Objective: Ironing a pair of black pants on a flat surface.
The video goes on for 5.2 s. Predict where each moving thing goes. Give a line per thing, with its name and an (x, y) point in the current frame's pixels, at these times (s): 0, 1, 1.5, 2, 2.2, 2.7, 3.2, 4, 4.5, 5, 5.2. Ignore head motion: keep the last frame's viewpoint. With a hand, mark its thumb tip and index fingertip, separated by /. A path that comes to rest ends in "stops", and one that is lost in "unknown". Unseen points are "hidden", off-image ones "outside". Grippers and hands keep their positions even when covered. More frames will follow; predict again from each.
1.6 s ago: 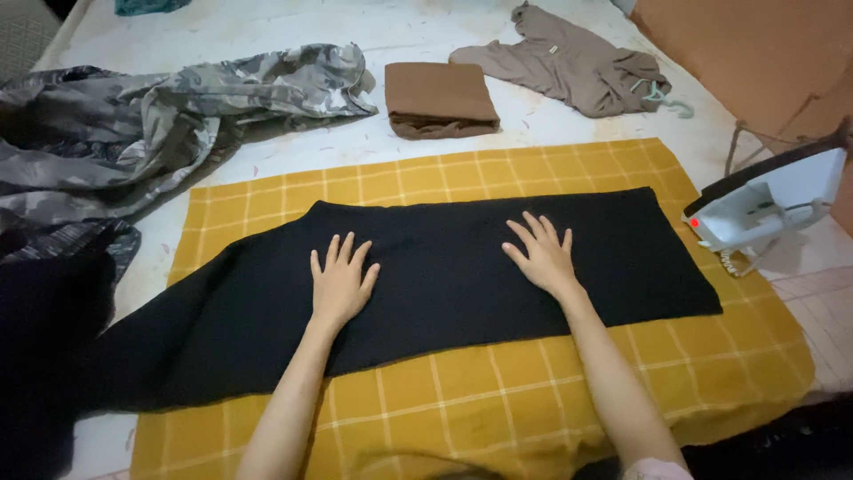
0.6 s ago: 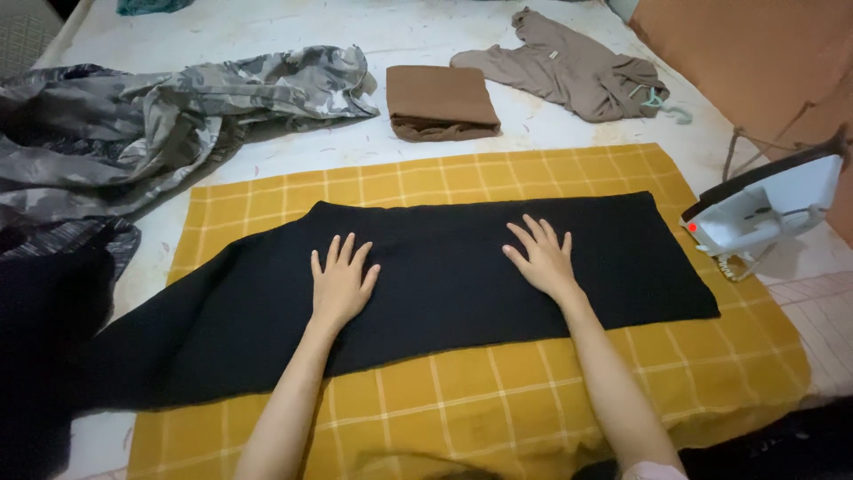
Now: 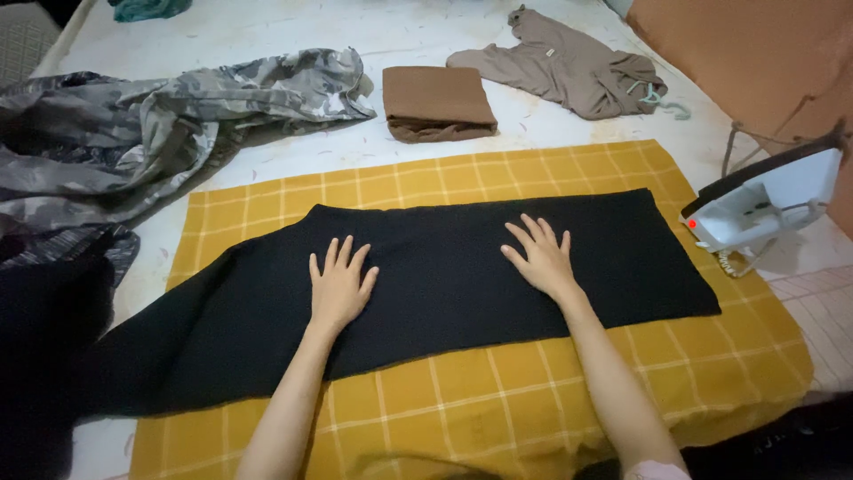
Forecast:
white electric iron: (764, 203) (764, 203) (810, 240) outside (825, 251) (733, 241) (730, 239) (649, 231) (653, 216) (663, 244) (660, 219)
black pants: (399, 284) (399, 284) (399, 284) (386, 297) (379, 297) (383, 305) (390, 294) stops
left hand: (374, 270)/(364, 245) (372, 272)/(359, 235) (343, 240)/(324, 210) (315, 231)/(294, 219) (308, 228)/(292, 220) (311, 230)/(294, 221) (396, 225)/(388, 208) (543, 276)/(541, 245) stops
right hand: (503, 250)/(510, 225) (757, 214)/(811, 227) (777, 206)/(811, 212) (785, 235)/(807, 217) (794, 240)/(807, 214) (702, 230)/(736, 227) (700, 231)/(740, 228) (625, 219)/(650, 216) (633, 204)/(664, 204) (643, 234)/(674, 232) (644, 210)/(677, 211)

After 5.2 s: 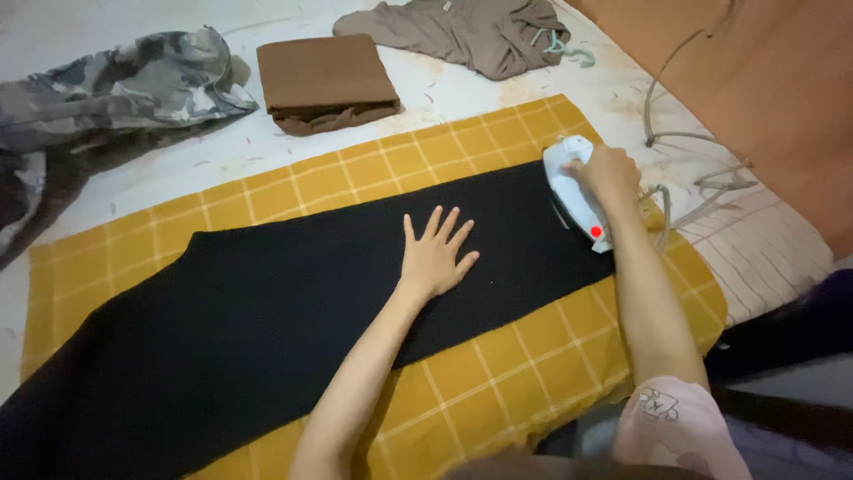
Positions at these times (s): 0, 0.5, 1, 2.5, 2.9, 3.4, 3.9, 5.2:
white electric iron: (577, 192) (613, 260) (584, 208) (529, 236) (522, 216) (530, 203) (560, 213) (586, 246)
left hand: (476, 256)/(470, 222) (477, 256)/(471, 222) (476, 255)/(470, 221) (449, 244)/(437, 213) stops
right hand: (564, 171)/(595, 167) (589, 235)/(625, 222) (570, 186)/(597, 178) (508, 213)/(538, 209) (505, 196)/(527, 189) (512, 183)/(540, 183) (541, 189)/(570, 187) (570, 222)/(609, 216)

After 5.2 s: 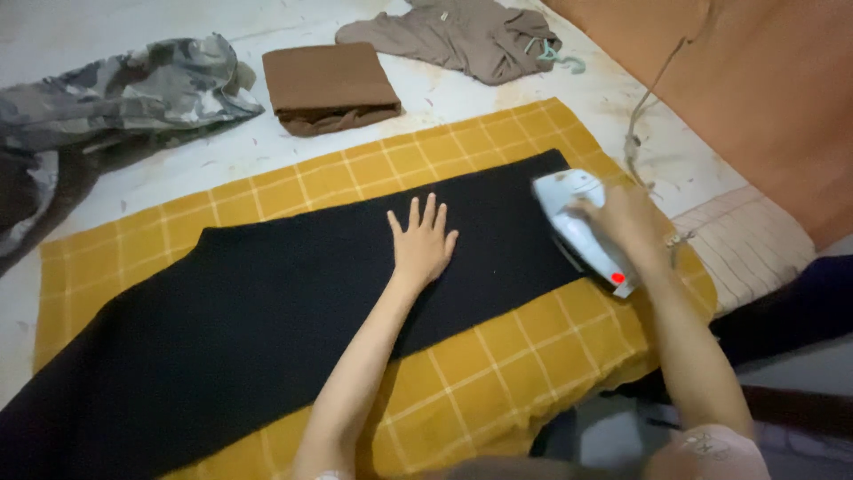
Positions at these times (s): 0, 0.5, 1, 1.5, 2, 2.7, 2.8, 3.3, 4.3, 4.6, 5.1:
white electric iron: (584, 231) (549, 229) (589, 244) (610, 246) (546, 123) (410, 216) (413, 222) (416, 212) (466, 237) (458, 204) (497, 229)
left hand: (455, 235)/(441, 205) (484, 267)/(470, 231) (483, 270)/(468, 233) (480, 270)/(464, 233) (367, 249)/(354, 220) (355, 259)/(334, 230) stops
right hand: (568, 208)/(605, 202) (530, 211)/(561, 206) (568, 221)/(599, 212) (591, 219)/(625, 190) (544, 120)/(572, 102) (384, 206)/(411, 194) (389, 213)/(415, 198) (393, 198)/(417, 188) (437, 222)/(469, 210) (437, 187)/(465, 175) (473, 209)/(505, 200)

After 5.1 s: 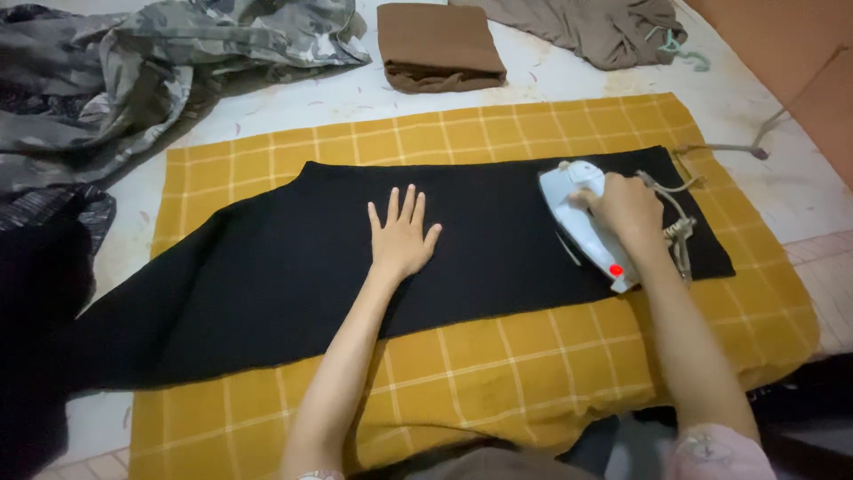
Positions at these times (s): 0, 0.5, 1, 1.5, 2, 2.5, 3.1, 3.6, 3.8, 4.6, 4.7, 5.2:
white electric iron: (588, 224) (605, 227) (619, 195) (559, 258) (585, 280) (599, 261) (640, 256) (672, 241) (610, 246) (511, 273) (528, 297) (496, 263)
left hand: (437, 225)/(418, 193) (436, 226)/(418, 194) (437, 225)/(419, 192) (456, 236)/(436, 200) (470, 252)/(452, 216) (469, 254)/(452, 218) (469, 254)/(451, 218) (462, 256)/(445, 221) (446, 254)/(433, 221) (411, 254)/(393, 225) stops
right hand: (568, 198)/(603, 195) (589, 199)/(622, 196) (602, 172)/(638, 172) (535, 241)/(577, 238) (560, 259)/(603, 253) (580, 238)/(621, 234) (625, 231)/(660, 224) (652, 218)/(684, 224) (594, 231)/(627, 217) (485, 258)/(525, 248) (501, 281)/(544, 270) (472, 253)/(509, 242)

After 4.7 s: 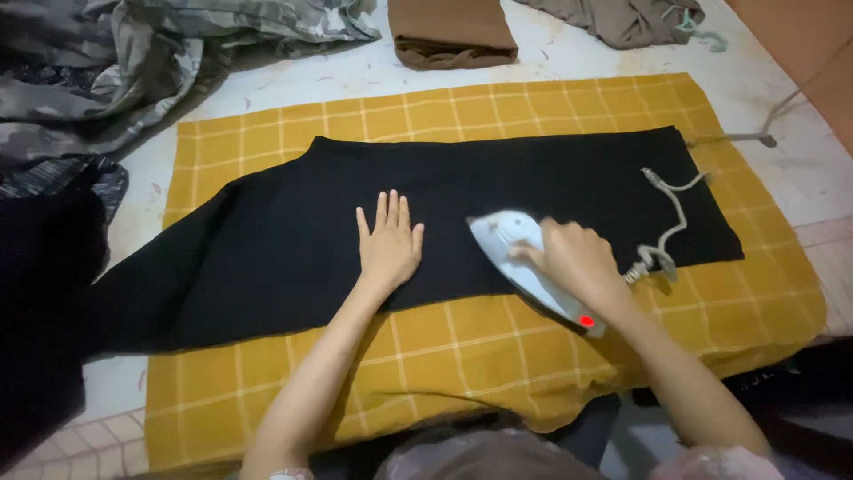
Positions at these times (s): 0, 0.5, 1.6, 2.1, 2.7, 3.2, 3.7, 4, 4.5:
white electric iron: (533, 269) (502, 236) (524, 255) (515, 235) (385, 182) (384, 178) (352, 158) (389, 186) (353, 158)
left hand: (419, 226)/(401, 197) (418, 225)/(399, 197) (420, 227)/(399, 199) (418, 227)/(398, 198) (323, 204)/(290, 182) (315, 201)/(287, 180) stops
right hand: (507, 253)/(551, 244) (479, 225)/(517, 216) (501, 246)/(535, 234) (493, 223)/(529, 208) (362, 180)/(389, 154) (355, 171)/(384, 152) (323, 147)/(350, 130) (356, 178)/(384, 156) (324, 149)/(350, 133)

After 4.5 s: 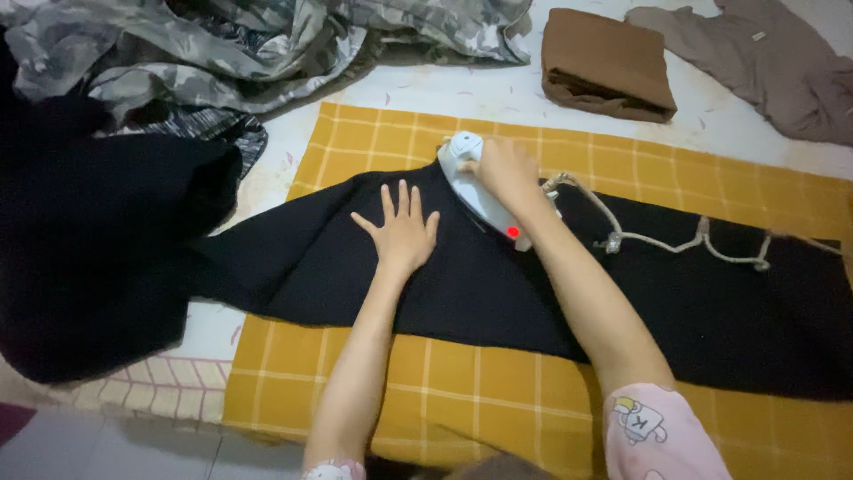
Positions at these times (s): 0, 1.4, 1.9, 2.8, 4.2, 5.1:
white electric iron: (482, 188) (559, 213) (606, 217) (584, 280) (530, 306) (349, 282)
black pants: (520, 264) (520, 264) (520, 264) (520, 264) (516, 259) (492, 256)
left hand: (433, 215)/(411, 189) (446, 222)/(429, 191) (447, 224)/(429, 192) (445, 222)/(429, 192) (316, 216)/(294, 201) (201, 248)/(170, 239)
right hand: (459, 173)/(487, 163) (539, 195)/(576, 192) (588, 192)/(622, 195) (564, 267)/(602, 253) (513, 309)/(537, 281) (321, 288)/(349, 255)

